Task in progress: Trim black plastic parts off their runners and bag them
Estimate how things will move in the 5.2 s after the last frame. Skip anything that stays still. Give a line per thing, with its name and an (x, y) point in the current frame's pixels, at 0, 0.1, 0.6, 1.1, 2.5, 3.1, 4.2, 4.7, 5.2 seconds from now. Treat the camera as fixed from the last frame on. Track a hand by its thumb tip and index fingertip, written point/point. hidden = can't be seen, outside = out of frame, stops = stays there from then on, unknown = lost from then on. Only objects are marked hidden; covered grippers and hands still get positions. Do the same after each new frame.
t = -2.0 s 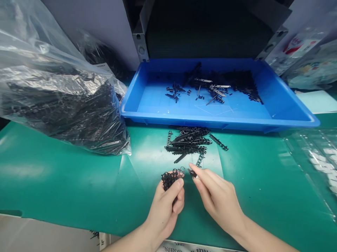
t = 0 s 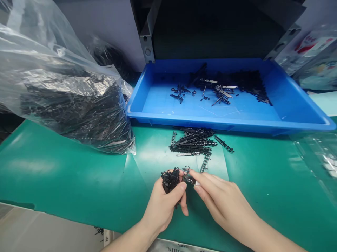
small white-handled trimming knife: (196, 183) (196, 184) (195, 185) (193, 177) (216, 200) (203, 192) hidden hidden (221, 184)
bunch of black plastic strips: (171, 181) (171, 182) (172, 182) (173, 182) (185, 187) (179, 186) (170, 174) hidden hidden
black plastic strip with loops: (204, 164) (204, 164) (204, 164) (204, 164) (202, 189) (195, 186) hidden hidden hidden
left hand: (188, 179)/(185, 176) (188, 180)/(185, 177) (190, 181)/(187, 179) (188, 178)/(187, 186) (202, 192)/(203, 188) (195, 186)/(195, 193) (181, 173)/(177, 175) outside (173, 137)/(178, 139)
right hand: (198, 185)/(187, 174) (198, 187)/(187, 175) (199, 188)/(188, 175) (199, 182)/(190, 170) (199, 197)/(209, 211) (207, 194)/(194, 180) unknown

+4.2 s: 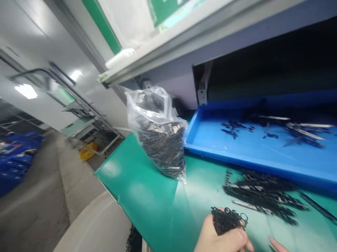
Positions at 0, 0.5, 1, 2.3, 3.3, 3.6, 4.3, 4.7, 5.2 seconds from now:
bunch of black plastic strips: (227, 220) (141, 93) hidden hidden hidden hidden hidden hidden hidden
bunch of black plastic strips: hidden hidden hidden outside (261, 245) (241, 230) (249, 242) (252, 247) (246, 238)
black plastic strip with loops: (319, 208) (319, 208) (319, 208) (319, 208) (323, 210) outside (272, 250) (273, 251) (260, 238)
left hand: (244, 225)/(238, 228) (150, 109)/(147, 97) (236, 180)/(240, 183) outside (271, 249)/outside (265, 233)/outside outside outside (267, 242)/outside

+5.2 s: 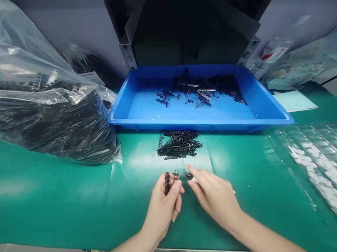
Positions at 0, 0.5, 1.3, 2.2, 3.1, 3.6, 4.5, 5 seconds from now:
small white-handled trimming knife: (194, 178) (197, 149) (194, 158) (188, 185) (183, 186) (190, 152) (194, 199) (187, 184)
bunch of black plastic strips: (168, 182) (156, 180) (160, 190) (165, 187) (165, 189) (162, 179) (164, 181) (164, 185)
black plastic strip with loops: hidden (174, 158) (175, 157) (178, 178) (177, 179) hidden hidden hidden
black plastic strip with loops: hidden hidden hidden hidden hidden (173, 158) (172, 182) (178, 177)
left hand: (180, 177)/(179, 189) (165, 172)/(169, 180) (167, 180)/(174, 177) (179, 184)/(180, 181) (180, 181)/(179, 186) (170, 174)/(171, 174) (176, 178)/(178, 174) (178, 181)/(179, 179)
right hand: (193, 179)/(187, 167) (193, 148)/(188, 147) (192, 158)/(186, 154) (191, 187)/(180, 174) (189, 188)/(179, 176) (187, 153)/(182, 148) (182, 205)/(177, 194) (188, 185)/(178, 174)

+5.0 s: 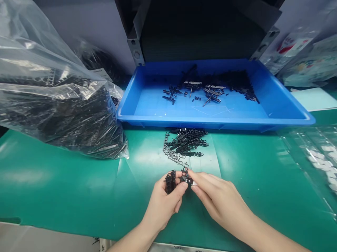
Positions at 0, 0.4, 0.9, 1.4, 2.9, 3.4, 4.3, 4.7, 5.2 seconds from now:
small white-handled trimming knife: (193, 183) (191, 184) (206, 159) (208, 191) (188, 182) (201, 167) (193, 189) (190, 190) (194, 167)
bunch of black plastic strips: (170, 182) (171, 182) (169, 177) (180, 188) (169, 182) (152, 176) (171, 182) (171, 183) (159, 176)
black plastic strip with loops: (184, 176) (184, 176) (177, 173) hidden hidden hidden hidden hidden hidden
black plastic strip with loops: hidden hidden (192, 154) (194, 189) (182, 178) hidden hidden hidden hidden
black plastic strip with loops: hidden hidden (178, 162) (178, 162) (178, 162) (181, 168) (184, 181) (183, 181) hidden
left hand: (185, 179)/(185, 177) (185, 179)/(184, 178) (180, 174)/(179, 184) (191, 181)/(192, 190) (183, 179)/(182, 193) (165, 170)/(162, 186) (186, 186)/(182, 186) (187, 184)/(181, 187) (171, 172)/(170, 172)
right hand: (195, 184)/(184, 172) (195, 184)/(184, 174) (198, 158)/(198, 152) (209, 179)/(198, 189) (196, 186)/(185, 172) (196, 168)/(193, 167) (195, 191)/(183, 178) (195, 191)/(183, 178) (185, 170)/(184, 163)

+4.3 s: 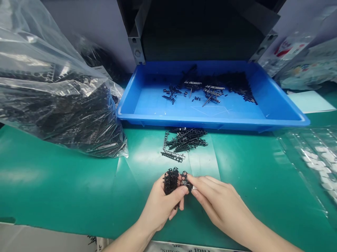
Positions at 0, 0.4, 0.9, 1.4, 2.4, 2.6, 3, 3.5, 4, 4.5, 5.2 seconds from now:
small white-handled trimming knife: (193, 188) (190, 189) (193, 166) (189, 162) (190, 181) (188, 183) (185, 183) (182, 181) (186, 162) (195, 169) (187, 184)
bunch of black plastic strips: (171, 181) (171, 181) (159, 175) (146, 173) (164, 180) (164, 180) (164, 181) (160, 180) (142, 174) (166, 182) (164, 182)
black plastic strip with loops: (172, 156) (172, 156) (172, 156) (172, 161) (178, 176) (178, 176) (177, 176) (173, 175) hidden hidden hidden
black plastic strip with loops: hidden hidden hidden hidden (172, 158) (172, 158) (172, 158) (172, 158) (172, 166) (180, 179) (178, 177)
left hand: (186, 184)/(182, 185) (187, 182)/(181, 186) (171, 171)/(170, 171) (159, 166)/(156, 173) (181, 178)/(181, 182) (180, 178)/(182, 183) (180, 179)/(181, 180) (175, 177)/(176, 186) (156, 166)/(153, 169) (184, 186)/(185, 192) (181, 181)/(183, 188)
right hand: (195, 189)/(183, 177) (195, 189)/(183, 176) (184, 169)/(184, 162) (185, 163)/(181, 158) (191, 181)/(180, 174) (190, 186)/(179, 175) (190, 184)/(179, 174) (188, 183)/(178, 173) (181, 163)/(179, 163) (184, 174)/(183, 170) (190, 184)/(178, 175)

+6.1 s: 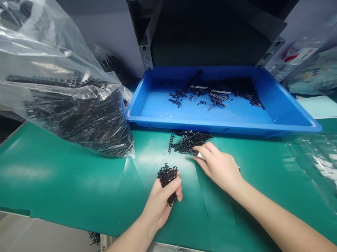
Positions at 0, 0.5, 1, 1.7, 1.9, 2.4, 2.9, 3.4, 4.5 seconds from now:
small white-handled trimming knife: (201, 155) (210, 155) (208, 169) (200, 183) (195, 187) (193, 187) (190, 181) (213, 163) (192, 184)
bunch of black plastic strips: (168, 178) (162, 178) (160, 177) (173, 182) (173, 182) (173, 183) (170, 181) (158, 175) (172, 183)
black plastic strip with loops: hidden (190, 162) (192, 163) (185, 177) (185, 177) (185, 177) (181, 175) hidden hidden
black plastic strip with loops: hidden (188, 151) (189, 154) (189, 154) (189, 154) (189, 154) (189, 154) (194, 168) (185, 176)
left hand: (180, 177)/(179, 176) (174, 173)/(172, 178) (173, 171)/(170, 177) (189, 183)/(187, 199) (190, 184)/(187, 199) (189, 183)/(187, 196) (185, 179)/(184, 188) (172, 171)/(170, 171) (187, 183)/(189, 189)
right hand: (196, 158)/(194, 152) (208, 153)/(200, 152) (202, 174)/(199, 171) (198, 183)/(189, 174) (197, 189)/(185, 179) (198, 188)/(186, 177) (194, 182)/(187, 171) (203, 165)/(198, 162) (197, 185)/(186, 176)

